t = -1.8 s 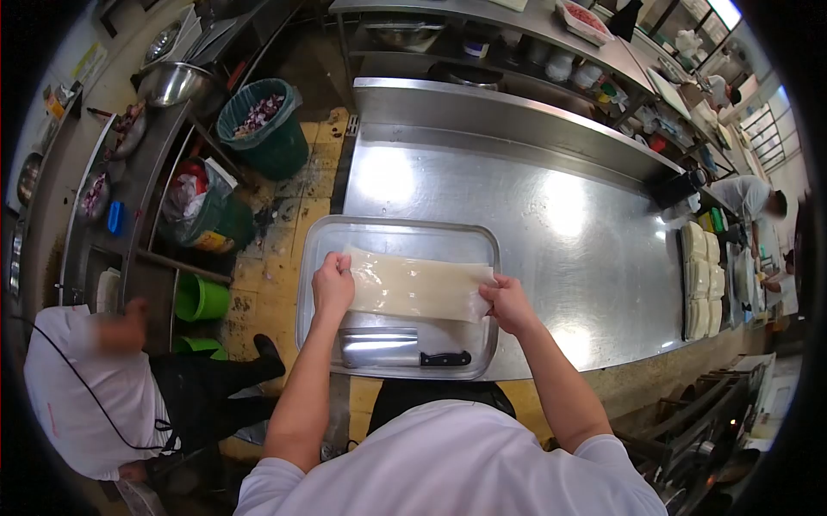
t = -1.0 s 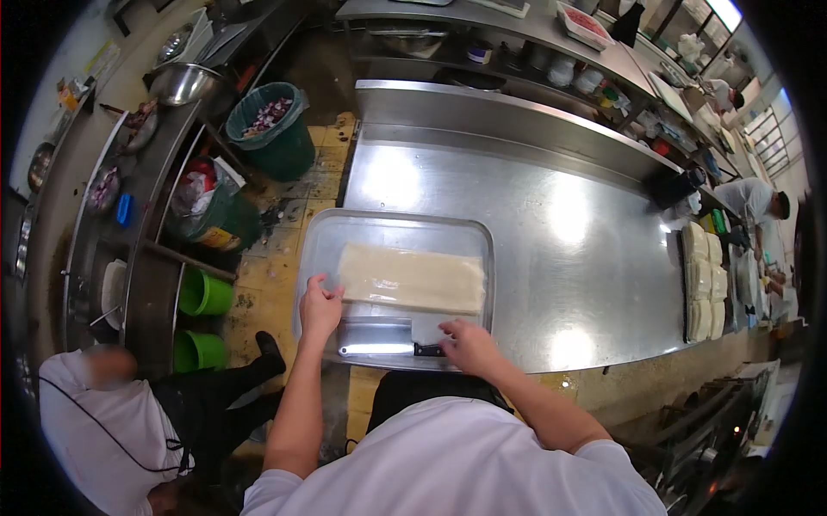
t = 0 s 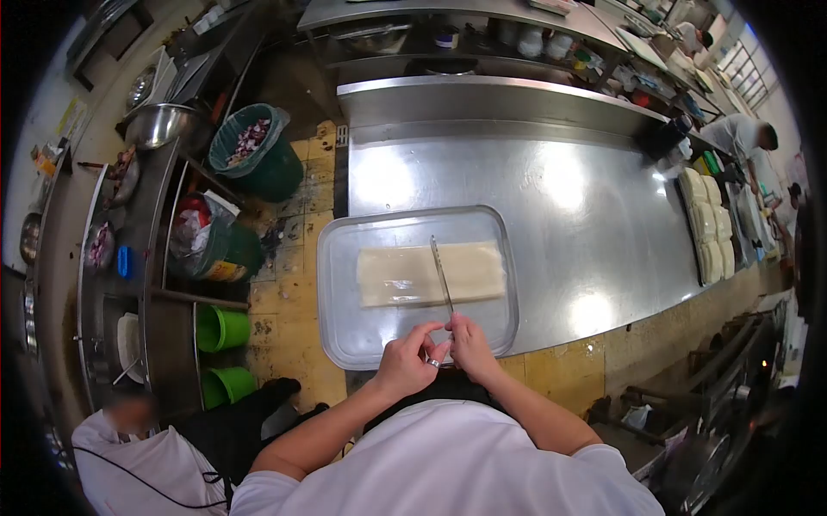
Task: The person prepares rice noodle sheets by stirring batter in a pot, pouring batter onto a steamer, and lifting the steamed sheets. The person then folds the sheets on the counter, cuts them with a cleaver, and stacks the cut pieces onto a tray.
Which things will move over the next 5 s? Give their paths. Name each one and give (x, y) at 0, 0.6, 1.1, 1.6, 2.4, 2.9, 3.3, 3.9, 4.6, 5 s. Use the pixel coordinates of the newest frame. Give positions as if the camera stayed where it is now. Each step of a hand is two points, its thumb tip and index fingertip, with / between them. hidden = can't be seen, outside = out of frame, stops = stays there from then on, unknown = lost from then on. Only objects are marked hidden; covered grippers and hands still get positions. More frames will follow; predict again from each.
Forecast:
cleaver with black handle: (445, 284) (438, 284) (435, 282) (436, 280) (437, 282) (429, 334) (426, 341) stops
folded white rice noodle piece: (473, 271) (473, 271) (473, 271) (473, 271) (473, 271) (473, 271) (473, 271) (468, 273) (474, 292) (484, 325)
left hand: (445, 345)/(439, 327) (417, 339)/(416, 325) (415, 335)/(413, 322) (406, 302)/(403, 292) (435, 228)/(429, 220) (354, 239)/(352, 232) (414, 302)/(413, 294) (412, 306)/(410, 298) (400, 255)/(396, 242) (406, 263)/(391, 252)
right hand: (455, 314)/(448, 333) (444, 311)/(432, 327) (440, 312)/(429, 331) (439, 312)/(427, 329) (436, 294)/(429, 316) (458, 353)/(455, 335) (460, 296)/(461, 280) (457, 266)/(463, 255) (485, 292)/(469, 287) (495, 330)/(484, 323)

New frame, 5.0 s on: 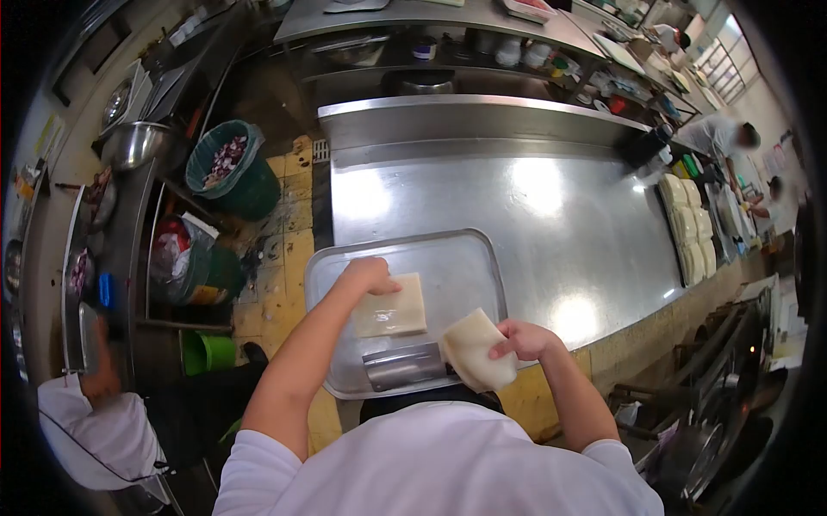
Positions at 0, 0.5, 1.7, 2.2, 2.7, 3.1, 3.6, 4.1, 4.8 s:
folded white rice noodle piece: (390, 306) (393, 307) (394, 313) (459, 330) (631, 360) (680, 353) (710, 304) (726, 265) (720, 254)
folded white rice noodle piece: (478, 351) (492, 371) (505, 379) (555, 381) (645, 399) (679, 394) (713, 342) (725, 311) (731, 287)
left hand: (396, 292)/(380, 281) (396, 296)/(385, 279) (394, 306)/(398, 301) (456, 322)/(462, 314) (630, 353)/(627, 348) (680, 347)/(676, 346) (710, 302)/(706, 303) (725, 264)/(723, 264) (717, 250)/(713, 239)
right hand: (490, 357)/(479, 350) (504, 380)/(492, 368) (514, 390)/(503, 372) (562, 391)/(552, 372) (649, 408)/(643, 393) (681, 401)/(678, 390) (717, 348)/(713, 341) (729, 316)/(724, 310) (734, 290)/(729, 285)

